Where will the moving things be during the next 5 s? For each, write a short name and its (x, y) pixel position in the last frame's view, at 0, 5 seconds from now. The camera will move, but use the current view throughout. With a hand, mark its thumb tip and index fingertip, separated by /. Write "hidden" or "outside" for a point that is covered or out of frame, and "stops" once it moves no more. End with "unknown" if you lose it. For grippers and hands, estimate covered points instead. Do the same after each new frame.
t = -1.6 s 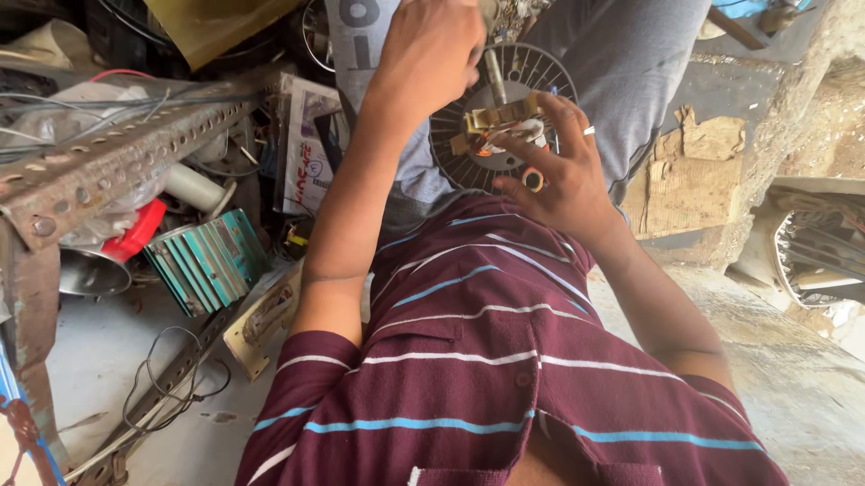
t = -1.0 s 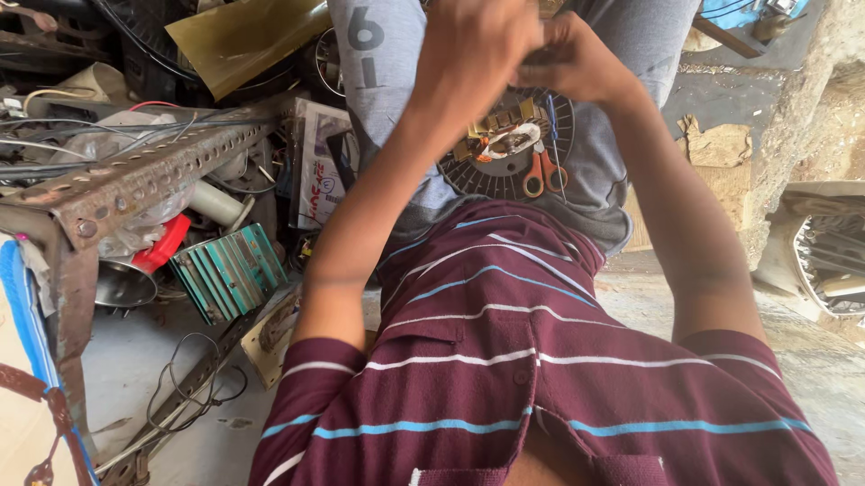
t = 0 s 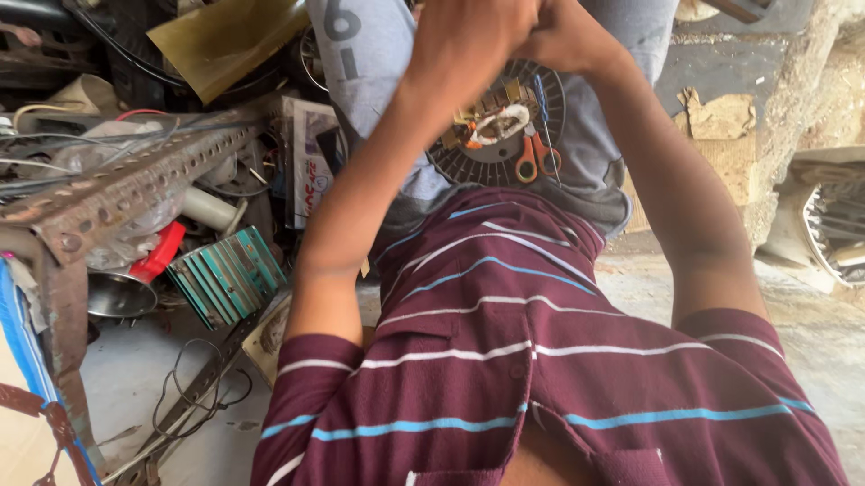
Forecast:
left hand: (517, 27)/(507, 28) (504, 73)/(500, 72)
right hand: (501, 51)/(501, 32) (494, 75)/(487, 52)

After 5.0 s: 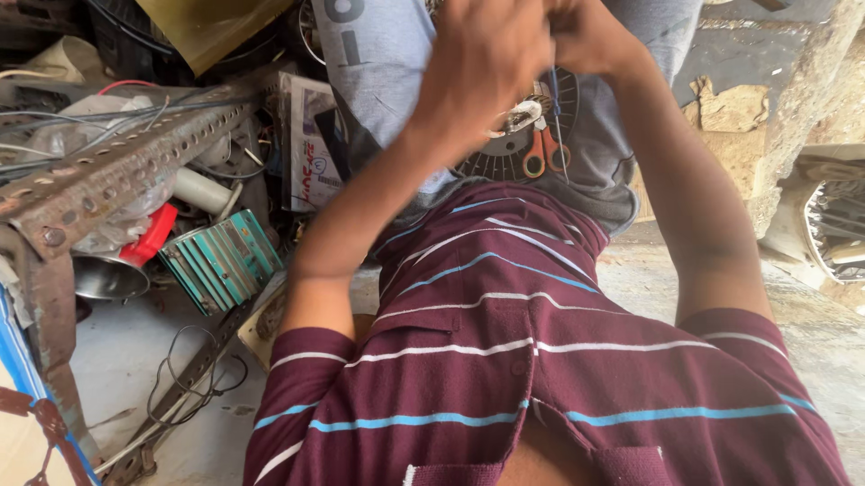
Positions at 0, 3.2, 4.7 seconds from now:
left hand: (524, 52)/(520, 50) (489, 188)/(486, 186) (505, 179)/(500, 177)

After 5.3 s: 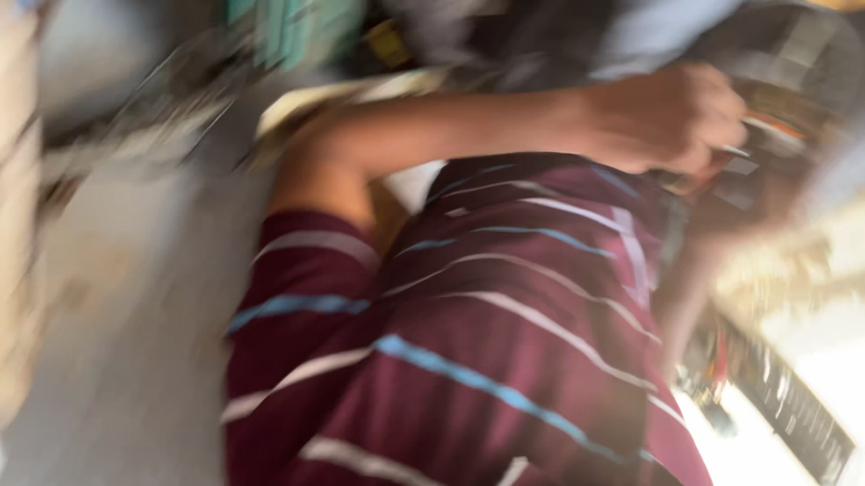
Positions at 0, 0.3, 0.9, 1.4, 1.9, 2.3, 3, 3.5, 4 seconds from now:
small motor stator with copper winding: (770, 124) (743, 119) (764, 128) (758, 111) (744, 115) (810, 128) outside outside outside
left hand: (692, 159)/(696, 153) (811, 57)/(804, 38) outside (724, 135)/(708, 123) outside (712, 156)/(693, 153) outside (764, 160)/(755, 156) (764, 115)/(771, 92)
right hand: (728, 162)/(760, 138) (689, 154)/(737, 133) (843, 66)/(860, 41) (711, 156)/(750, 139) (858, 44)/(854, 41) (730, 156)/(760, 134) (736, 153)/(771, 133) (806, 88)/(820, 69) (709, 162)/(762, 139)

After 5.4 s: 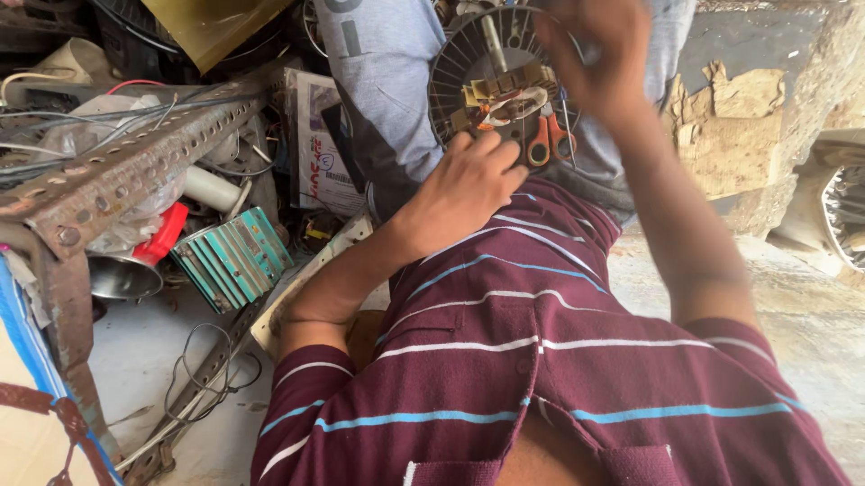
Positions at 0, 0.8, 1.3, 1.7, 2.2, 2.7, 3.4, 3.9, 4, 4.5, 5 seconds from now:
small motor stator with copper winding: (508, 97) (531, 89) (510, 91) (512, 96) (513, 92) (527, 94) (504, 96) (504, 94) (504, 93) (502, 98) hidden
left hand: (513, 186)/(515, 180) (497, 46)/(505, 33) (474, 74)/(458, 74) (518, 23)/(516, 22) (472, 85)/(463, 88) (520, 37)/(525, 31) (474, 30)/(466, 27) (517, 91)/(513, 91) (509, 146)/(507, 149) (461, 21)/(459, 26) (534, 102)/(526, 98)
right hand: (537, 59)/(540, 51) (526, 24)/outside (512, 145)/(513, 115) (517, 36)/(514, 19) (513, 141)/(507, 115) (521, 33)/(513, 17) (509, 148)/(504, 111) (538, 53)/(525, 49) (540, 56)/(524, 54) (507, 147)/(512, 117) (533, 80)/(523, 68)

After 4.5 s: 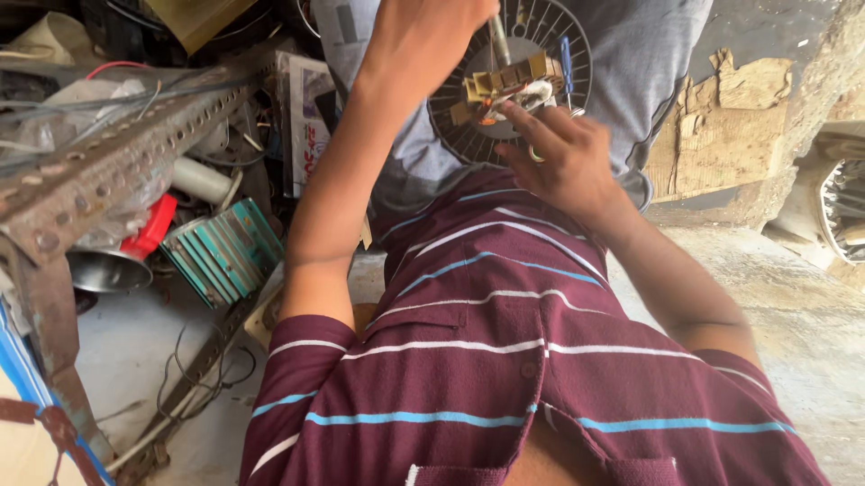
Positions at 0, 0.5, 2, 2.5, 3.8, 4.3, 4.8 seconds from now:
small motor stator with copper winding: (508, 89) hidden (526, 100) (521, 100) hidden (525, 104) (520, 102)
left hand: (467, 5)/(465, 11) (544, 97)/(536, 92) outside (515, 156)/(509, 162) (548, 109)/(537, 106) (496, 144)/(483, 149) outside
right hand: (512, 141)/(519, 111) (542, 70)/(532, 57) (516, 43)/(510, 39) (547, 35)/(550, 26) (545, 77)/(536, 68) (524, 153)/(521, 129) (533, 27)/(528, 8)

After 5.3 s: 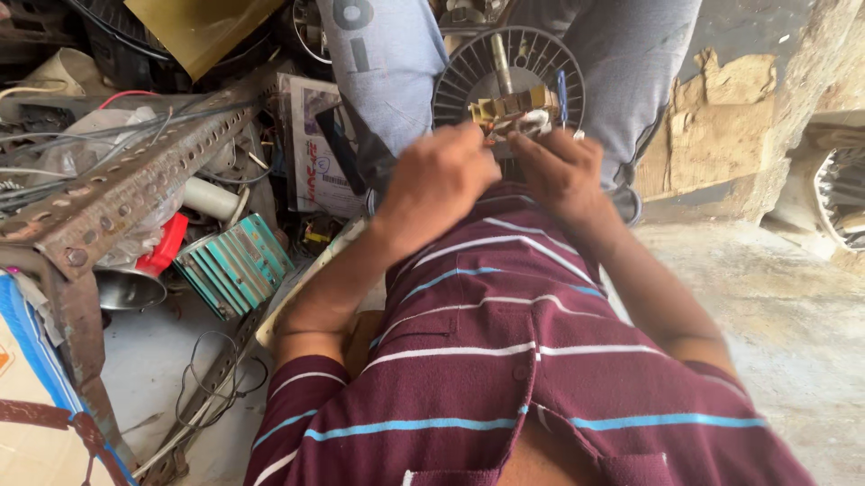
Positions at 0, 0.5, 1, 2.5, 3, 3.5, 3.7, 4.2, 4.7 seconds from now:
small motor stator with copper winding: (514, 113) (508, 113) (508, 113) (531, 91) (515, 102) (509, 111) (509, 108) (511, 99) (506, 94)
left hand: (490, 174)/(478, 169) (481, 52)/(466, 46) outside (526, 129)/(524, 128) (487, 74)/(472, 80) unknown
right hand: (520, 152)/(512, 134) (504, 175)/(502, 157) (505, 49)/(505, 35) (538, 68)/(521, 61) (511, 153)/(508, 125) (514, 43)/(515, 14) (523, 68)/(514, 58) (513, 152)/(509, 132) (512, 114)/(510, 100)

